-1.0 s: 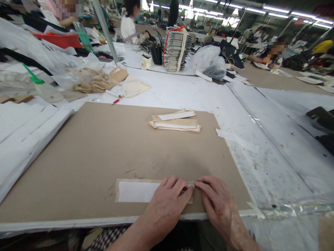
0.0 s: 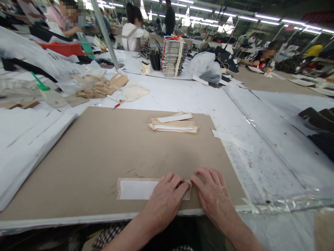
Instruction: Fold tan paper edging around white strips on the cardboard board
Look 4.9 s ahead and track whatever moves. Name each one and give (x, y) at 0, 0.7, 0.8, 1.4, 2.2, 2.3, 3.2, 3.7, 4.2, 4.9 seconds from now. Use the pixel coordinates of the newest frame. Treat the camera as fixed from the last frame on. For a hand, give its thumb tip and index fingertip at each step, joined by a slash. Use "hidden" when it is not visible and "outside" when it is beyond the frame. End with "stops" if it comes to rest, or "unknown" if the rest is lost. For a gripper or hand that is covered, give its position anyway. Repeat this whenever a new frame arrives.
white strip with tan paper edging: (152, 189) (153, 189) (153, 189) (153, 188) (153, 188) (153, 188) (152, 189) (158, 194) (153, 196) (156, 196)
left hand: (183, 193)/(190, 188) (184, 197)/(189, 194) (184, 196)/(189, 194) (185, 195)/(190, 193) (185, 196)/(189, 194) (185, 196)/(189, 194) (186, 197)/(188, 195) (171, 197)/(172, 192) (107, 196)/(114, 190) (115, 188)/(114, 193)
right hand: (203, 187)/(191, 181) (204, 193)/(197, 190) (204, 196)/(194, 191) (202, 196)/(190, 189) (202, 193)/(192, 187) (201, 193)/(191, 187) (202, 193)/(191, 185) (192, 202)/(188, 193) (139, 208)/(136, 200) (133, 204)/(126, 197)

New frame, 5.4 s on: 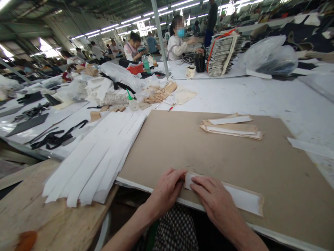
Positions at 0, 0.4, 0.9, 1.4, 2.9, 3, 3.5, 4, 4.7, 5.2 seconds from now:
left hand: (180, 183)/(189, 175) (182, 184)/(183, 186) (181, 189)/(187, 185) (181, 193)/(187, 184) (185, 177)/(186, 177) (186, 177)/(185, 177) (186, 177)/(183, 176) (185, 177)/(185, 176) stops
right hand: (199, 192)/(190, 187) (198, 195)/(185, 187) (199, 194)/(185, 187) (197, 195)/(185, 187) (193, 194)/(185, 187) (193, 194)/(185, 187) (192, 195)/(184, 185) (194, 195)/(184, 184) (189, 196)/(184, 184) (189, 197)/(184, 184)

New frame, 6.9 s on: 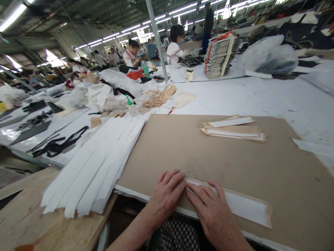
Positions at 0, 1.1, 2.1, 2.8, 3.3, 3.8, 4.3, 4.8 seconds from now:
white strip with tan paper edging: (229, 202) (225, 201) (222, 204) (223, 205) (217, 205) (221, 207) (218, 208) (229, 213)
left hand: (184, 191)/(189, 185) (188, 187)/(190, 177) (182, 185)/(183, 185) (179, 185)/(183, 187) (188, 187)/(185, 189) (196, 199)/(199, 192) (200, 204)/(205, 193) (214, 202)/(219, 198)
right hand: (193, 204)/(185, 191) (199, 193)/(196, 187) (197, 189)/(196, 190) (198, 191)/(191, 188) (207, 195)/(201, 189) (223, 200)/(213, 197) (223, 211)/(213, 199) (234, 209)/(224, 199)

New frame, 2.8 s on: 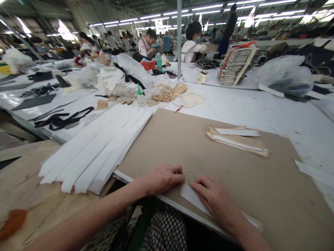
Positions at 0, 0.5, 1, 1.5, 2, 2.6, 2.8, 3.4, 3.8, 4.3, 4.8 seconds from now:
white strip with tan paper edging: (219, 208) (213, 207) (216, 210) (212, 210) (223, 216) (229, 218) (226, 216) (227, 215) (229, 215) (226, 214) (221, 211)
left hand: (178, 182)/(181, 184) (187, 185)/(184, 186) (194, 198)/(197, 192) (196, 203)/(202, 194) (210, 204)/(216, 201) (221, 216)/(227, 211) (232, 224)/(237, 220) (248, 229)/(247, 227) (251, 230)/(252, 228) (262, 227)/(266, 233) (257, 243)/(260, 235)
right hand: (196, 191)/(189, 187) (204, 196)/(199, 190) (219, 204)/(209, 199) (217, 213)/(209, 201) (228, 214)/(220, 203) (247, 230)/(238, 217) (247, 230)/(239, 217) (259, 228)/(255, 226) outside/(278, 236) outside/(270, 242) outside/(277, 237)

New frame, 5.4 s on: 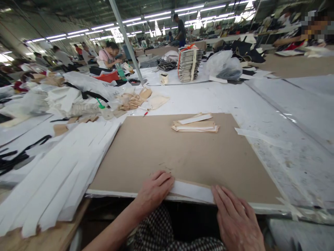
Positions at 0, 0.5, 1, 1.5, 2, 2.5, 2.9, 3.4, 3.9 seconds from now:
white strip with tan paper edging: (191, 191) (185, 192) (184, 192) (176, 219) outside outside outside outside (206, 232)
left hand: (172, 187)/(176, 181) (156, 183)/(157, 180) (154, 180)/(152, 186) (164, 210)/(160, 206) outside outside outside outside/(170, 248) outside/(177, 241)
right hand: (225, 210)/(213, 190) (224, 209)/(215, 190) (223, 201)/(214, 189) (173, 225)/(176, 207) outside/(187, 229) outside/(194, 230) outside/(205, 243) outside (247, 223)/(247, 215)

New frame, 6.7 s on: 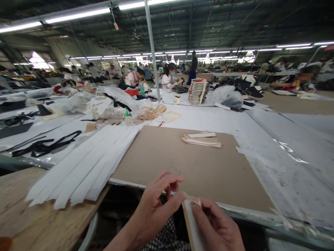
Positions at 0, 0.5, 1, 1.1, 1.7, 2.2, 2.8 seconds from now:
white strip with tan paper edging: (196, 231) (200, 232) (203, 227) (204, 227) (204, 225) (202, 227) (200, 227)
left hand: (183, 194)/(186, 185) (189, 192)/(190, 200) (191, 191)/(191, 201) (191, 192)/(191, 202) (188, 194)/(191, 195) (193, 199)/(201, 198) (191, 201)/(199, 200)
right hand: (195, 208)/(190, 203) (196, 208)/(191, 205) (199, 201)/(193, 203) (199, 201)/(193, 203) (199, 201)/(193, 200) (197, 205)/(189, 197) (196, 210)/(189, 203)

